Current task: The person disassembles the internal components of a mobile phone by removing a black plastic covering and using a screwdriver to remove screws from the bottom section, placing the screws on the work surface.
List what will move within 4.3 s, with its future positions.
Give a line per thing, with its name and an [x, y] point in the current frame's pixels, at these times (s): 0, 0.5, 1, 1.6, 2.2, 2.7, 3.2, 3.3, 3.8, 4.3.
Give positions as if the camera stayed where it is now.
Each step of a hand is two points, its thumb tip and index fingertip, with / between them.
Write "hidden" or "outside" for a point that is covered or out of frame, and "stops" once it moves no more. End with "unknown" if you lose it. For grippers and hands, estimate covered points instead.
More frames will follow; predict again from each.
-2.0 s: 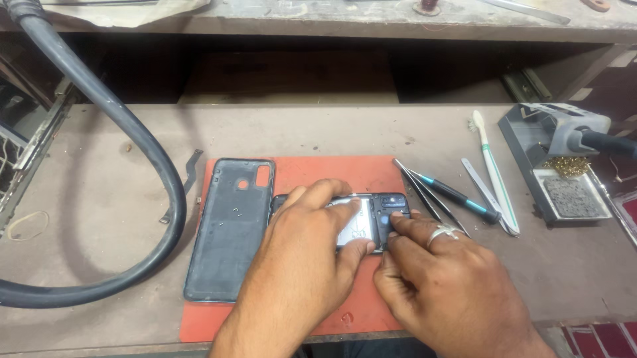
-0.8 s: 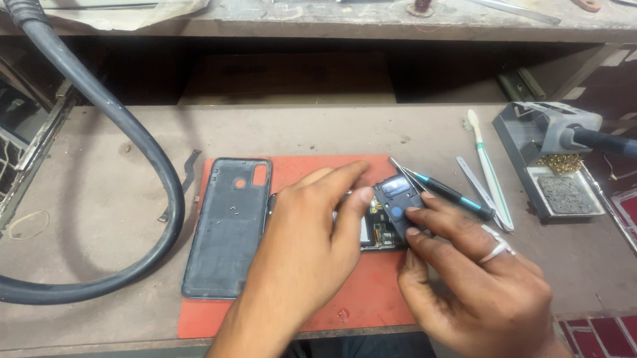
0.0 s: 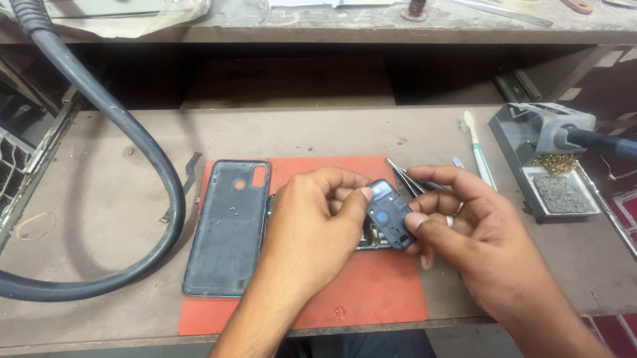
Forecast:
black plastic motherboard cover: [389, 214] [402, 211] [388, 219] [364, 233] [368, 236] [374, 241] [386, 221] [384, 216] [320, 164] [244, 171]
opened smartphone: [340, 222] [339, 221] [333, 192] [341, 190] stops
left hand: [365, 192]/[368, 190] [345, 258]/[344, 184] [343, 222]/[336, 174] [335, 232]/[351, 217] [345, 258]/[348, 253] [347, 251]/[351, 245] [356, 238]/[363, 187] [366, 238]/[365, 180] [281, 197]/[290, 177] [218, 201]/[226, 190]
right hand: [412, 221]/[406, 173] [434, 219]/[430, 169] [415, 226]/[417, 169] [391, 250]/[380, 219] [388, 259]/[389, 248] [407, 255]/[401, 243] [420, 224]/[412, 195] [420, 222]/[409, 192] [413, 225]/[434, 171] [434, 210]/[445, 181]

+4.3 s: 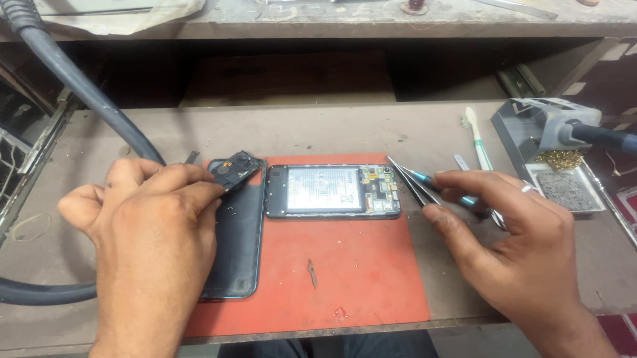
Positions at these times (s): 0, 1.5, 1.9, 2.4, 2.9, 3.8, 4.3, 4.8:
black metal tweezers: [419, 190] [408, 191] [448, 161] [427, 209] [429, 209] [451, 215] [467, 209] [439, 220]
left hand: [209, 201]/[218, 190] [344, 199]/[346, 181] [349, 209]/[351, 199] [345, 220]/[350, 210] [349, 230]/[355, 219] [360, 226]/[354, 229] [332, 218]/[331, 218] [228, 212]/[230, 208]
right hand: [430, 208]/[441, 178] [398, 205]/[405, 179] [428, 199]/[419, 170] [400, 221]/[394, 208] [401, 223]/[395, 211] [413, 226]/[415, 207] [424, 218]/[423, 198] [411, 234]/[408, 211]

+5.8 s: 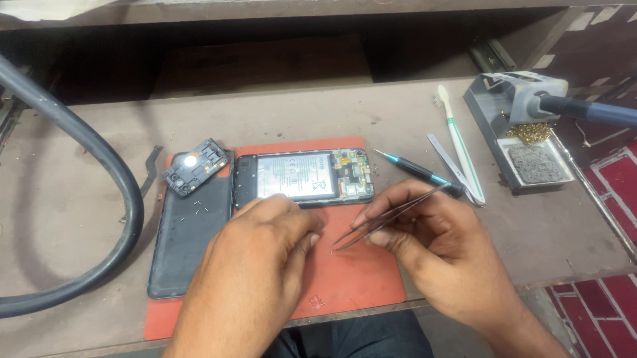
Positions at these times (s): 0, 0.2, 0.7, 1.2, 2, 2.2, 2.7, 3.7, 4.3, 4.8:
black metal tweezers: [388, 216] [388, 219] [388, 217] [419, 200] [424, 197] [422, 197] [422, 196] [377, 211] [370, 213] [370, 213]
tiny silver screw: [332, 251] [332, 251] [334, 252] [352, 222] [315, 231] stops
left hand: [308, 235]/[318, 225] [311, 235]/[319, 222] [315, 237]/[324, 224] [348, 226]/[350, 220] [308, 217]/[301, 214] [264, 210]/[253, 205] [187, 207]/[193, 203] [295, 236]/[299, 229] stops
right hand: [381, 235]/[374, 217] [377, 238]/[370, 220] [373, 236]/[369, 222] [398, 212]/[395, 199] [400, 213]/[402, 195] [400, 213]/[398, 198] [400, 214]/[398, 196] [359, 227]/[357, 209] [354, 226]/[351, 216] [354, 227]/[350, 216]

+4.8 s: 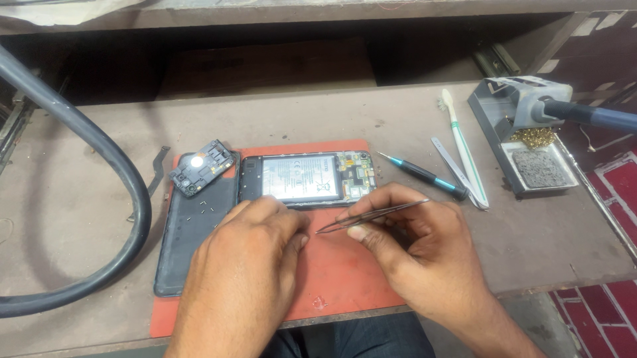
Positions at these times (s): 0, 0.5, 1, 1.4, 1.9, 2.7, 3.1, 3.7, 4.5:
opened smartphone: [308, 180] [308, 180] [308, 180] [308, 180] [308, 180] [308, 180] [308, 180] [310, 184] [312, 201]
black metal tweezers: [372, 215] [388, 214] [394, 209] [394, 210] [409, 199] [438, 184] [451, 182] [474, 180] [475, 178]
left hand: [300, 237]/[301, 229] [317, 235]/[319, 230] [308, 234]/[308, 231] [326, 241]/[321, 227] [278, 227]/[276, 224] [198, 214]/[200, 211] [268, 216]/[259, 164] [299, 217]/[295, 161] [337, 232]/[282, 203]
right hand: [356, 228]/[353, 218] [365, 229]/[366, 214] [369, 226]/[372, 211] [369, 228]/[373, 211] [383, 216]/[386, 194] [409, 197]/[420, 165] [419, 195]/[428, 167] [449, 186]/[463, 158] [448, 184]/[463, 154]

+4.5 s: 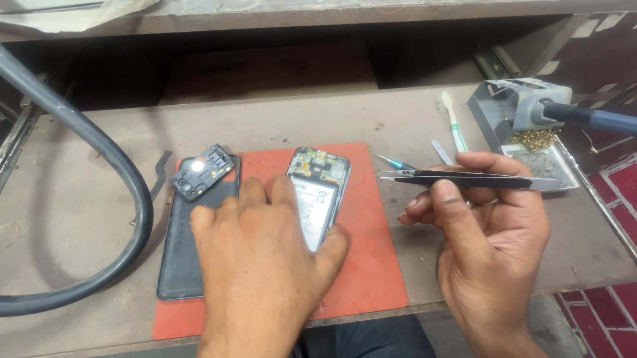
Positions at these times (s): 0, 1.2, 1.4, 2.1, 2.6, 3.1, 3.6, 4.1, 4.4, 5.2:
opened smartphone: [312, 203] [313, 213] [316, 208] [318, 199] [324, 199] [324, 203] [323, 203] [321, 200] stops
black metal tweezers: [473, 180] [452, 182] [446, 183] [447, 183] [451, 182] [460, 183] [382, 165] [375, 177] stops
black and teal screwdriver: [400, 165] [400, 165] [400, 165] [400, 165] [400, 165] [400, 165] [413, 173] [423, 179] [424, 161] [420, 177]
left hand: [336, 234]/[282, 205] [325, 290]/[296, 204] [326, 278]/[301, 210] [276, 232]/[327, 181] [273, 231]/[348, 205] [303, 257]/[358, 196] [299, 244]/[336, 181] [280, 244]/[320, 204] [292, 242]/[327, 202] [319, 231]/[335, 206]
right hand: [446, 186]/[461, 156] [425, 193]/[434, 167] [422, 192]/[432, 169] [423, 192]/[435, 166] [427, 190]/[438, 166] [433, 189]/[439, 165] [393, 185]/[395, 166] [426, 196]/[435, 182] [436, 175]/[444, 163] [415, 183]/[465, 129]

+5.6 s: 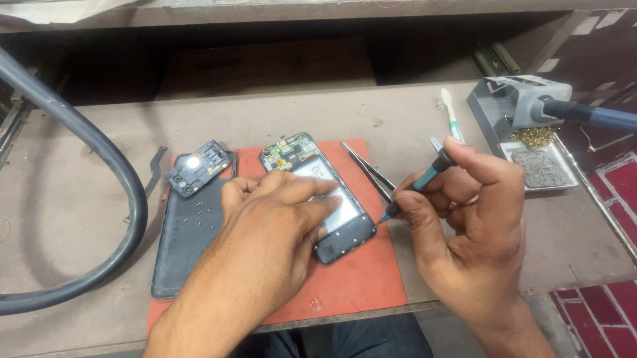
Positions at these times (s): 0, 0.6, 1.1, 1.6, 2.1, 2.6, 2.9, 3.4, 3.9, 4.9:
black and teal screwdriver: [416, 186] [410, 192] [397, 192] [411, 187] [411, 192] [413, 191] [413, 184] [414, 183] [410, 182] [414, 186]
left hand: [319, 232]/[336, 205] [315, 236]/[335, 208] [321, 231]/[339, 206] [322, 235]/[339, 208] [324, 235]/[339, 210] [297, 251]/[303, 230] [324, 260]/[305, 230] stops
right hand: [406, 196]/[449, 147] [400, 201]/[439, 152] [384, 209]/[404, 168] [403, 200]/[430, 152] [417, 190]/[435, 162] [423, 189]/[445, 160] [416, 195]/[446, 155] [416, 191]/[443, 154] [414, 188]/[438, 155] [415, 188]/[443, 156]

